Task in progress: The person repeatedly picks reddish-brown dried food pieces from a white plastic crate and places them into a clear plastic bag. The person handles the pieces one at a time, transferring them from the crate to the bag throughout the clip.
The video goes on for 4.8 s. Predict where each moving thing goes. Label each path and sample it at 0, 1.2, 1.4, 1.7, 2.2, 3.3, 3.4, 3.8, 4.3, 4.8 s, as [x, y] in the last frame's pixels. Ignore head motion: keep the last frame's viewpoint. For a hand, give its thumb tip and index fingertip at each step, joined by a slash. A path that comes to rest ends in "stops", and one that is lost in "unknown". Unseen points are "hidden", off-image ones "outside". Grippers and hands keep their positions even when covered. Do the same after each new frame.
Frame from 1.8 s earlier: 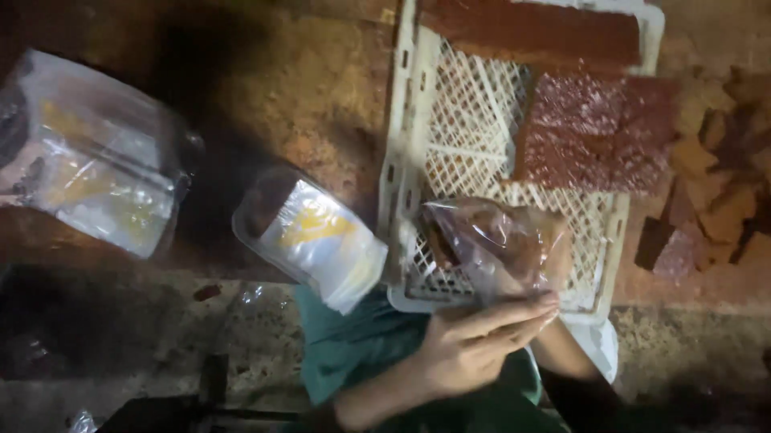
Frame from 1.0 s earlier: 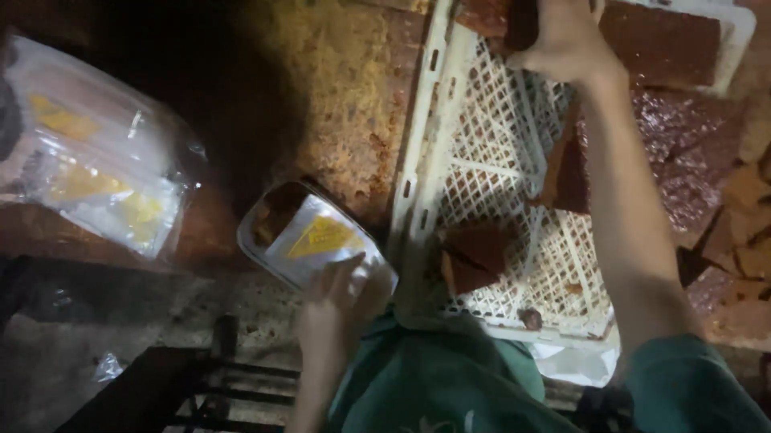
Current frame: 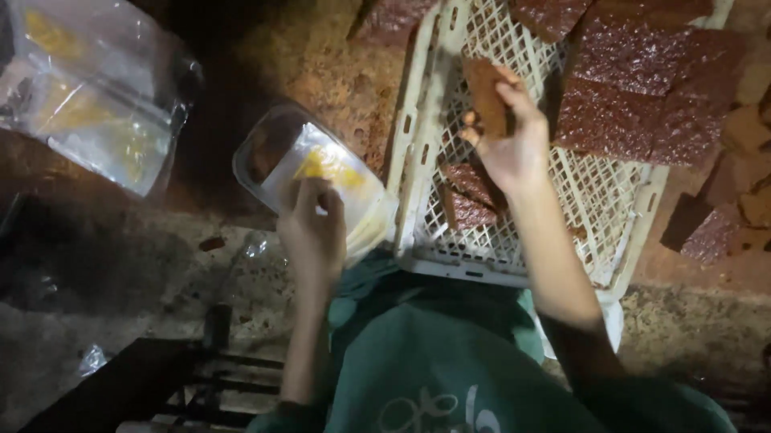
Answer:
reddish-brown cake slice: [392, 18] [392, 18] [381, 17] [486, 67] [542, 132] hidden hidden hidden hidden hidden
reddish-brown cake slice: hidden hidden hidden hidden [507, 95] [507, 95] [507, 95] [520, 93] [440, 178] [404, 206]
clear plastic bag with yellow label: hidden hidden hidden hidden hidden hidden hidden [327, 186] [326, 181] [351, 159]
left hand: [325, 191]/[331, 196] [377, 215]/[374, 183] [374, 204]/[365, 180] [377, 198]/[354, 210] [336, 193]/[334, 193] [367, 216]/[383, 194] [370, 212]/[359, 191] [365, 203]/[352, 220] [338, 214]/[338, 201] [386, 218]/[397, 167]
right hand: [490, 96]/[489, 73] [467, 21]/outside [412, 23]/outside [475, 90]/[475, 48] [529, 136]/[567, 86] [717, 103]/outside unknown

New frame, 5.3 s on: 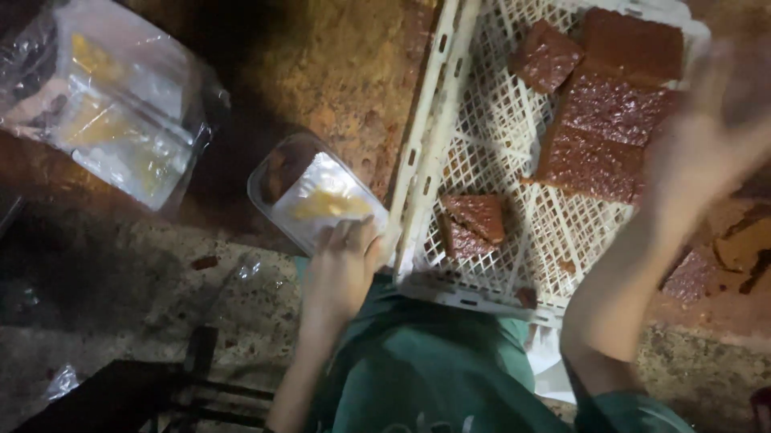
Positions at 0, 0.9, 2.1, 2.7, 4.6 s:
reddish-brown cake slice: [538, 49] [479, 143] [384, 233] hidden hidden
left hand: [377, 241]/[373, 215] [354, 226]/[353, 221] [359, 242]/[369, 198] [397, 258]/[404, 235] [360, 240]/[356, 227]

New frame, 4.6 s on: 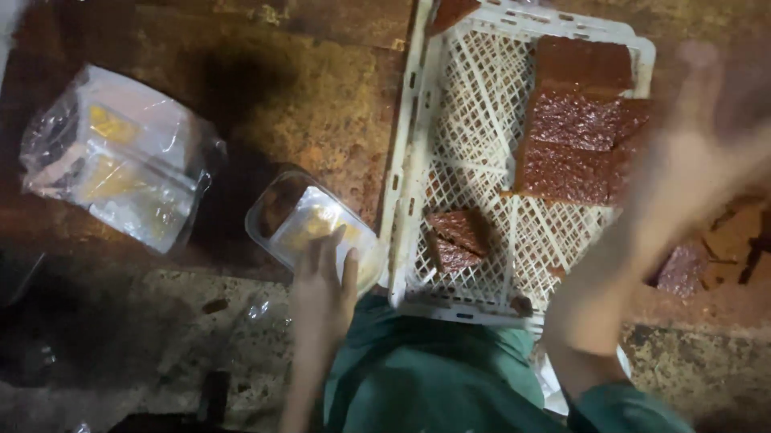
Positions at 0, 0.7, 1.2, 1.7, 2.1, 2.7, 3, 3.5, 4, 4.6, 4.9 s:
reddish-brown cake slice: [449, 13] [467, 7] [473, 49] [466, 148] [342, 246] [515, 173] hidden hidden hidden hidden hidden
reddish-brown cake slice: [542, 168] [542, 168] [542, 168] [542, 168] [542, 168] [535, 163] [531, 160] [494, 171] [402, 250] [439, 228] hidden
reddish-brown cake slice: hidden hidden hidden hidden hidden hidden hidden [522, 189] [459, 195] stops
clear plastic bag with yellow label: hidden hidden [316, 233] [323, 231] [318, 220] [524, 164] hidden hidden hidden hidden hidden
clear plastic bag with yellow label: hidden hidden hidden hidden hidden hidden [318, 233] [325, 229] [340, 229] [432, 235] hidden
left hand: [352, 261]/[348, 249] [365, 262]/[351, 262] [358, 263]/[357, 253] [348, 255]/[347, 245] [349, 255]/[339, 212] [375, 261]/[369, 252] [369, 257]/[361, 240] [340, 246]/[339, 242] [358, 259]/[367, 224] [458, 307]/[484, 285] [369, 260]/[364, 250]

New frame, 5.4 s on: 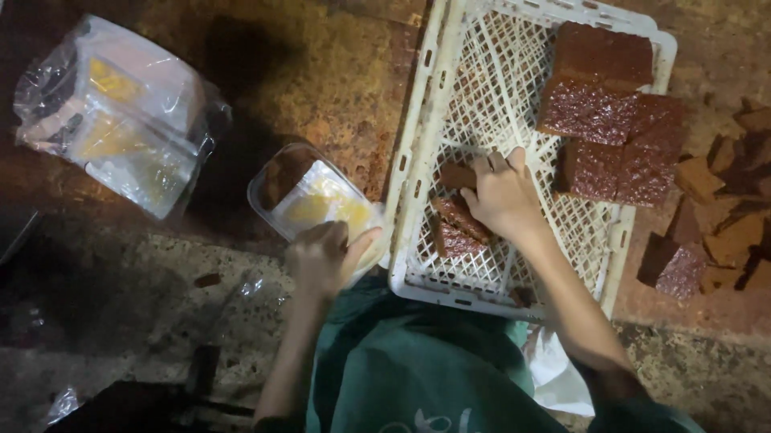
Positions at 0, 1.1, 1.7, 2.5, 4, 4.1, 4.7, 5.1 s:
reddish-brown cake slice: [464, 177] [395, 223] [460, 242] hidden hidden hidden hidden hidden
reddish-brown cake slice: [565, 102] [565, 102] [565, 102] [580, 105] hidden hidden hidden hidden
clear plastic bag with yellow label: [328, 213] [345, 184] [473, 250] hidden hidden hidden hidden hidden
clear plastic bag with yellow label: hidden hidden hidden hidden hidden hidden [333, 216] [377, 249]
left hand: [364, 234]/[354, 233] [361, 225]/[378, 177] [375, 228]/[361, 196] [359, 224]/[333, 247] [361, 216]/[343, 192] [353, 192]/[311, 164] [346, 217]/[337, 206] [362, 225]/[360, 237]
right hand: [465, 198]/[477, 172] [419, 247]/[407, 233] [502, 216]/[478, 192] [564, 107]/[585, 104] [638, 139]/[686, 83] [570, 162]/[597, 126] [491, 198]/[494, 165] [391, 241]/[392, 178]

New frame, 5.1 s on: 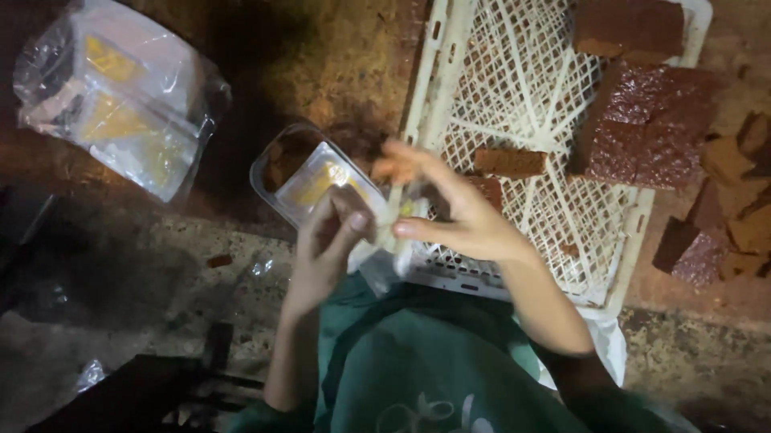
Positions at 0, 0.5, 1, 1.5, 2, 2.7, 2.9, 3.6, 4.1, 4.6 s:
reddish-brown cake slice: [510, 162] [510, 162] [501, 156] [531, 158] [428, 218] [437, 181] [598, 139] hidden hidden hidden
reddish-brown cake slice: hidden hidden hidden [595, 27] [595, 27] [595, 27] [595, 27] [594, 30] [548, 68] [377, 219]
reddish-brown cake slice: hidden hidden hidden hidden hidden hidden hidden hidden [528, 98] [500, 112]
clear plastic bag with yellow label: [379, 235] [396, 208] [268, 189] hidden hidden hidden hidden hidden hidden hidden
clear plastic bag with yellow label: hidden hidden [337, 199] [333, 196] [332, 195] [437, 209] [592, 139] hidden hidden hidden
clear plastic bag with yellow label: hidden hidden hidden hidden hidden [334, 197] [334, 197] [334, 197] [329, 195] [334, 180]
left hand: [365, 210]/[362, 222] [324, 216]/[321, 167] [310, 184]/[308, 205] [356, 211]/[349, 205] [342, 228]/[362, 210] [453, 270]/[480, 250] [441, 250]/[467, 228] [353, 220]/[356, 227] [344, 219]/[358, 203] [358, 219]/[366, 169]
right hand: [394, 227]/[395, 161] [424, 195]/[424, 193] [473, 161]/[474, 139] [521, 166]/[545, 135] [432, 242]/[458, 211] [454, 193]/[480, 169] [595, 144]/[576, 132] [562, 41]/[584, 12] [560, 74]/[572, 57] [392, 244]/[385, 216]

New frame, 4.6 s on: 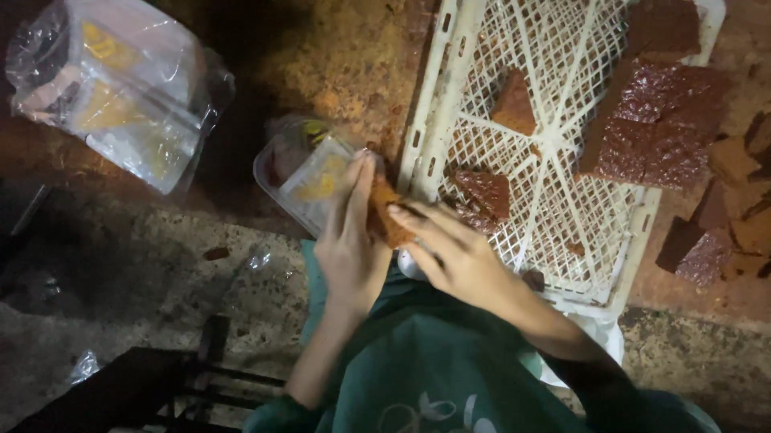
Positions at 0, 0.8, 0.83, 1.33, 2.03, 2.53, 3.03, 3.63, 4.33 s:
reddish-brown cake slice: [514, 103] [514, 103] [514, 103] [483, 139] [399, 191] [449, 162] hidden hidden hidden
reddish-brown cake slice: [663, 26] [663, 26] [663, 26] [663, 26] [663, 26] [663, 26] [663, 26] [672, 13] [388, 206]
clear plastic bag with yellow label: hidden [333, 189] [333, 189] [335, 182] [365, 164] [441, 158] hidden hidden hidden
left hand: [365, 214]/[376, 163] [382, 213]/[350, 236] [383, 209]/[348, 234] [367, 208]/[348, 213] [384, 207]/[412, 170] [463, 235]/[503, 219] [380, 220]/[373, 210] [349, 212]/[349, 196] [367, 196]/[376, 152]
right hand: [400, 240]/[394, 212] [582, 60]/[628, 32] [548, 67]/[595, 38] [489, 127]/[508, 116] [424, 200]/[433, 179] [490, 211]/[506, 179] outside [655, 25]/outside [401, 235]/[394, 212]

